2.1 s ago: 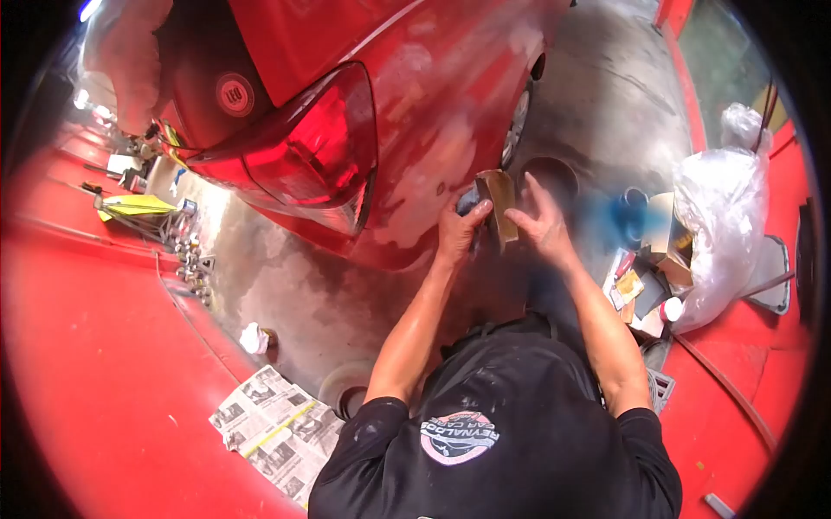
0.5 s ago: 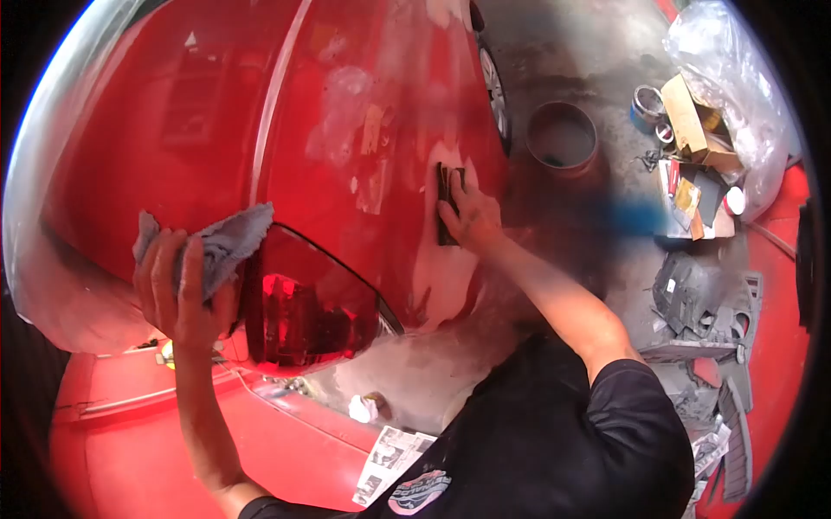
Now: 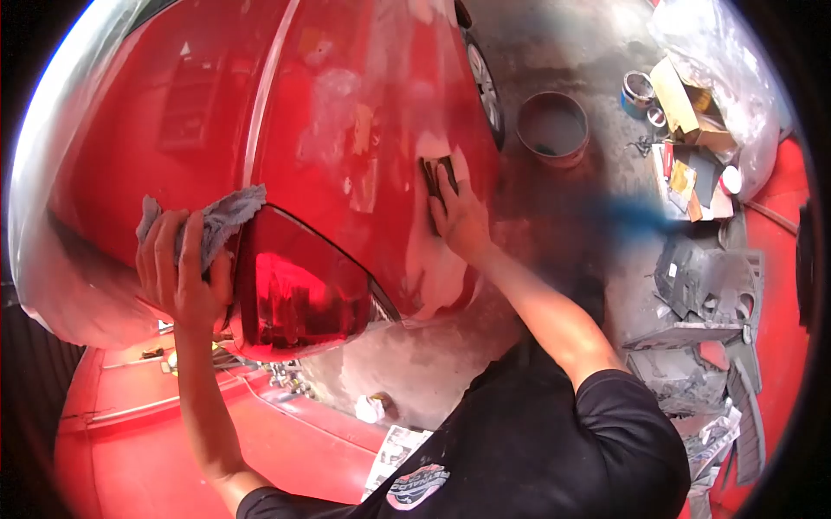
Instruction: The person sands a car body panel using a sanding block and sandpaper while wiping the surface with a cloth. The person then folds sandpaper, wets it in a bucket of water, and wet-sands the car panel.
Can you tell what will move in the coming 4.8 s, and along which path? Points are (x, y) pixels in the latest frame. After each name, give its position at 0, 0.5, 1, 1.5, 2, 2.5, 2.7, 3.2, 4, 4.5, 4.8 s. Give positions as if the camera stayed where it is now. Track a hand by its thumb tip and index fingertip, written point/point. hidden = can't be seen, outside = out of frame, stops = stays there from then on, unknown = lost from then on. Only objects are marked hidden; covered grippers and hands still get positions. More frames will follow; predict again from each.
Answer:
sanding block with yellow-backed sandpaper: (439, 186) (441, 191) (441, 137) (436, 97) (438, 84) (424, 143) (413, 230) (418, 217) (413, 278) (423, 273) (465, 225)
blue-grey cloth: (216, 221) (218, 215) (220, 209) (221, 209) (220, 212) (221, 222) (218, 225) (221, 232) (219, 234) (238, 219) (245, 203)
left hand: (212, 239)/(196, 211) (214, 234)/(197, 208) (212, 229)/(200, 202) (213, 231)/(201, 205) (216, 229)/(197, 205) (209, 237)/(201, 210) (209, 238)/(199, 214) (209, 242)/(201, 223) (208, 242)/(199, 222) (231, 244)/(235, 216) (237, 238)/(247, 205)
right hand: (435, 201)/(443, 167) (437, 200)/(447, 160) (440, 152)/(446, 122) (435, 105)/(440, 82) (431, 96)/(438, 74) (419, 150)/(425, 119) (412, 240)/(413, 204) (416, 234)/(420, 201) (410, 294)/(410, 261) (427, 299)/(420, 266) (461, 234)/(463, 190)

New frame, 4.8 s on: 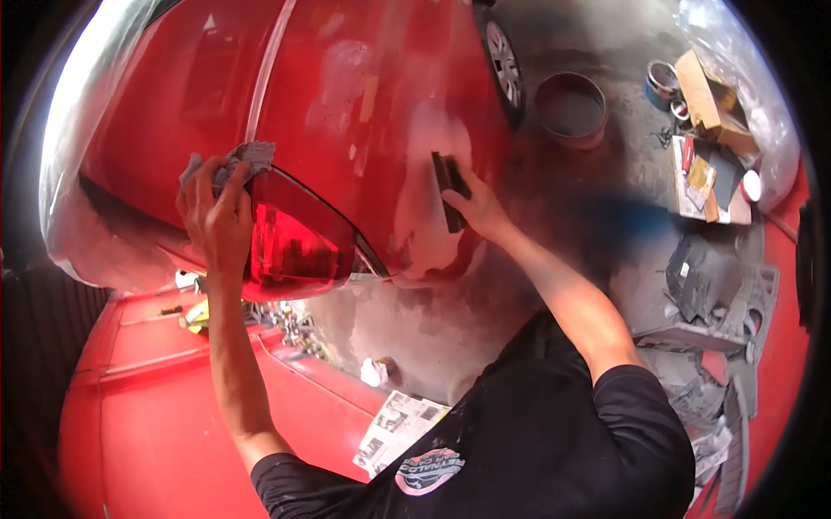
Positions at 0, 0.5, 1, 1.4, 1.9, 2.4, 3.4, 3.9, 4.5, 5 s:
sanding block with yellow-backed sandpaper: (449, 189) (490, 163) (445, 232) (446, 261) (461, 271) (475, 254) (479, 195) (442, 254) (412, 284) (410, 296)
blue-grey cloth: (241, 161) (457, 191) (475, 269) (475, 291) (479, 304) (487, 304) (506, 250) (486, 294) hidden hidden
dark sandpaper sheet: hidden hidden hidden hidden hidden hidden hidden hidden (411, 327) (391, 351)
left hand: (235, 188)/(242, 162) (468, 182)/(462, 179) (448, 233)/(457, 229) (438, 255)/(449, 247) (448, 261)/(457, 256) (460, 260)/(463, 254) (482, 228)/(478, 223) (464, 259)/(457, 245) (411, 336)/(399, 305) (386, 362)/(376, 314)
right hand: (444, 197)/(450, 156) (495, 189)/(493, 129) (476, 240)/(453, 211) (461, 259)/(443, 239) (468, 257)/(459, 243) (480, 243)/(472, 237) (500, 202)/(483, 181) (475, 264)/(437, 254) (428, 295)/(418, 278) (415, 301)/(406, 284)

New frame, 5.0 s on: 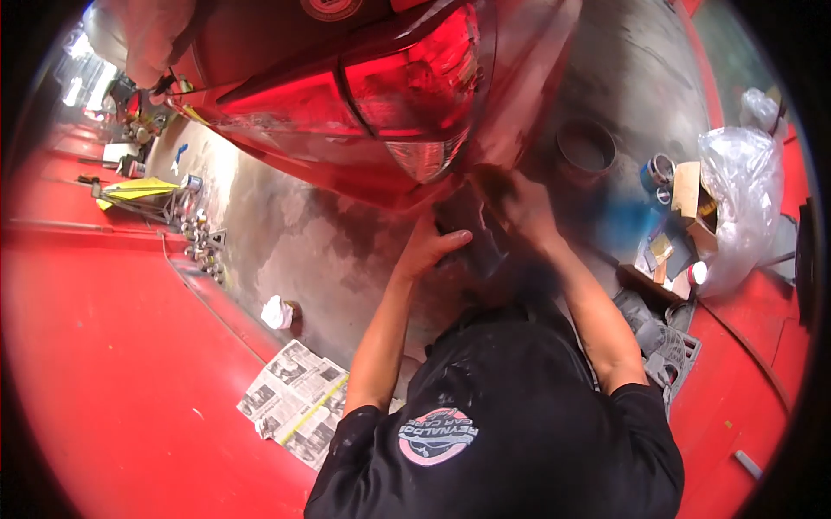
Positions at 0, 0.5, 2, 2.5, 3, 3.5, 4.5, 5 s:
sanding block with yellow-backed sandpaper: (495, 188) (498, 181) (475, 161) (476, 161) (480, 143) (480, 150) (493, 130) (483, 136)
dark sandpaper sheet: (471, 230) (485, 209) (361, 204) (363, 203) (365, 204) (369, 206) (359, 211) (361, 216)
left hand: (471, 236)/(462, 186) (489, 211)/(471, 174) (354, 207)/(358, 193) (357, 201)/(360, 193) (357, 206)/(361, 189) (364, 206)/(369, 190) (353, 211)/(354, 196) (354, 217)/(354, 204)
right hand: (502, 194)/(495, 176) (497, 173)/(492, 169) (472, 158)/(477, 155) (473, 158)/(476, 154) (479, 145)/(482, 145) (480, 146)/(483, 147) (487, 126)/(490, 126) (485, 131)/(489, 129)

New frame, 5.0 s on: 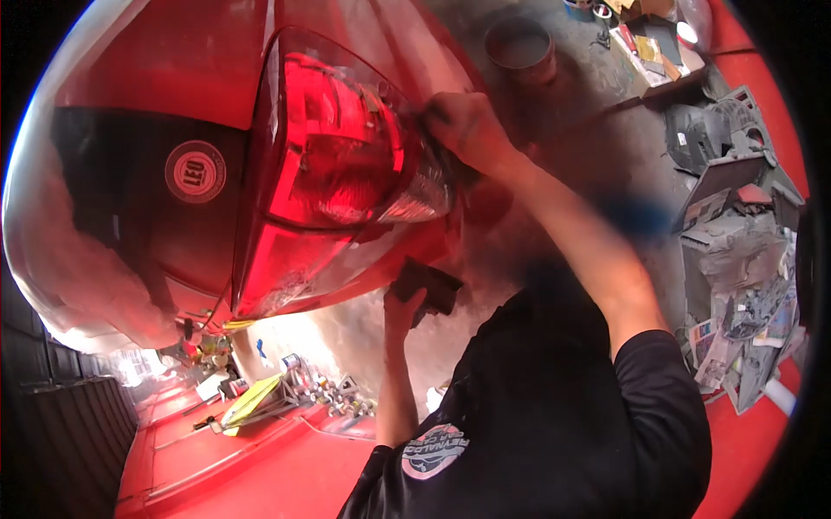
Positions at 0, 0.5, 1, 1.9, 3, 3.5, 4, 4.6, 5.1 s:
sanding block with yellow-backed sandpaper: (439, 130) (453, 160) (486, 223) (489, 186) (494, 138) (496, 128) (493, 114) (493, 135) (496, 160)
blue-grey cloth: hidden hidden hidden hidden (455, 310) (459, 315) (462, 312) (441, 322) (426, 334)
dark sandpaper sheet: (428, 285) (424, 290) (429, 283) (434, 285) (454, 281) (459, 283) (461, 282) (440, 291) (430, 303)
left hand: (423, 292)/(414, 282) (418, 297)/(409, 284) (423, 290)/(411, 273) (428, 294)/(418, 280) (448, 282)/(446, 284) (455, 286)/(454, 287) (455, 283)/(454, 283) (437, 295)/(433, 293) (424, 308)/(424, 304)
right hand: (435, 124)/(436, 119) (449, 158)/(446, 144) (481, 188)/(481, 180) (488, 152)/(483, 149) (485, 114)/(481, 116) (488, 100)/(485, 103) (479, 92)/(477, 96) (488, 116)/(479, 115) (491, 141)/(485, 139)

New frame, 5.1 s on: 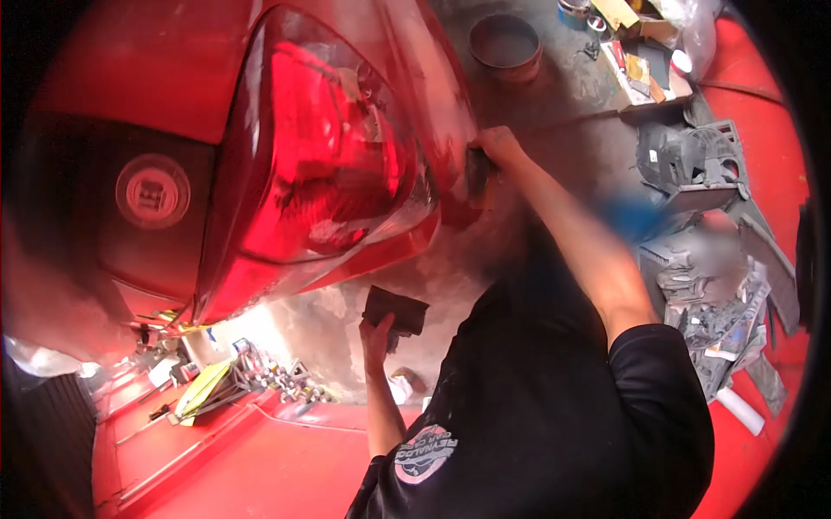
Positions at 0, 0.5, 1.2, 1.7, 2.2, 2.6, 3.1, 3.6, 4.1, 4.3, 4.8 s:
sanding block with yellow-backed sandpaper: (478, 173) (461, 209) (507, 198) (472, 133) (477, 130) (478, 121) (478, 146) (478, 185) (449, 222) (470, 238) (489, 258)
blue-grey cloth: (392, 341) (388, 353) (400, 362) (423, 362) (435, 366) (426, 358) (420, 352) (389, 350) (380, 354) (396, 347) (450, 321)
dark sandpaper sheet: (396, 310) (388, 323) (402, 331) (420, 332) (429, 335) (420, 327) (417, 321) (389, 319) (381, 325) (383, 323) (472, 302)
left hand: (391, 316)/(390, 311) (385, 328)/(386, 321) (396, 337)/(397, 330) (417, 334)/(416, 332) (424, 339)/(422, 335) (415, 330)/(415, 326) (410, 322)/(410, 319) (383, 323)/(384, 317) (375, 329)/(371, 317) (376, 331)/(370, 312) (475, 313)/(468, 270)
right hand: (475, 152)/(469, 149) (469, 168)/(468, 167) (509, 162)/(504, 164) (470, 109)/(467, 106) (467, 107)/(459, 107) (467, 101)/(459, 100) (471, 121)/(463, 122) (472, 155)/(472, 154) (458, 178)/(461, 179) (464, 204)/(467, 198) (466, 233)/(470, 215)

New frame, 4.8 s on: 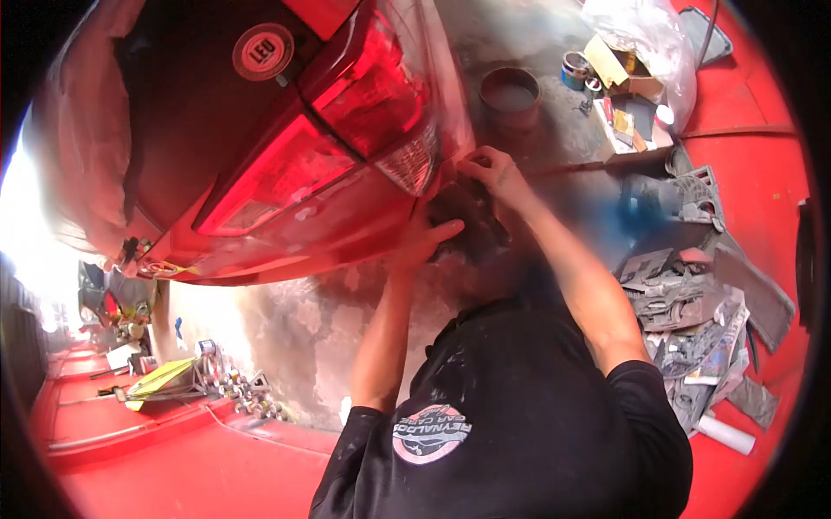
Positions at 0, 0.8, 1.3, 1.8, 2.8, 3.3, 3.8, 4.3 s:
sanding block with yellow-backed sandpaper: (478, 195) (560, 120) (551, 100) (520, 103) (572, 49) (562, 39) (563, 47) (571, 45)
blue-grey cloth: (436, 270) (560, 190) (554, 173) (563, 142) (577, 91) (582, 90) (591, 88) (590, 84)
dark sandpaper sheet: (462, 218) (569, 157) (565, 137) (530, 142) (580, 74) (592, 52) hidden hidden
left hand: (464, 223)/(461, 194) (569, 153)/(554, 145) (567, 143)/(555, 130) (530, 145)/(524, 129) (591, 79)/(575, 78) (573, 66)/(560, 69) (575, 62)/(567, 62) (590, 65)/(577, 64)
right hand: (462, 166)/(465, 160) (570, 109)/(564, 109) (563, 94)/(561, 93) (534, 95)/(532, 93) (598, 78)/(573, 70) (600, 50)/(581, 45) (588, 57)/(576, 38) (599, 69)/(586, 46)

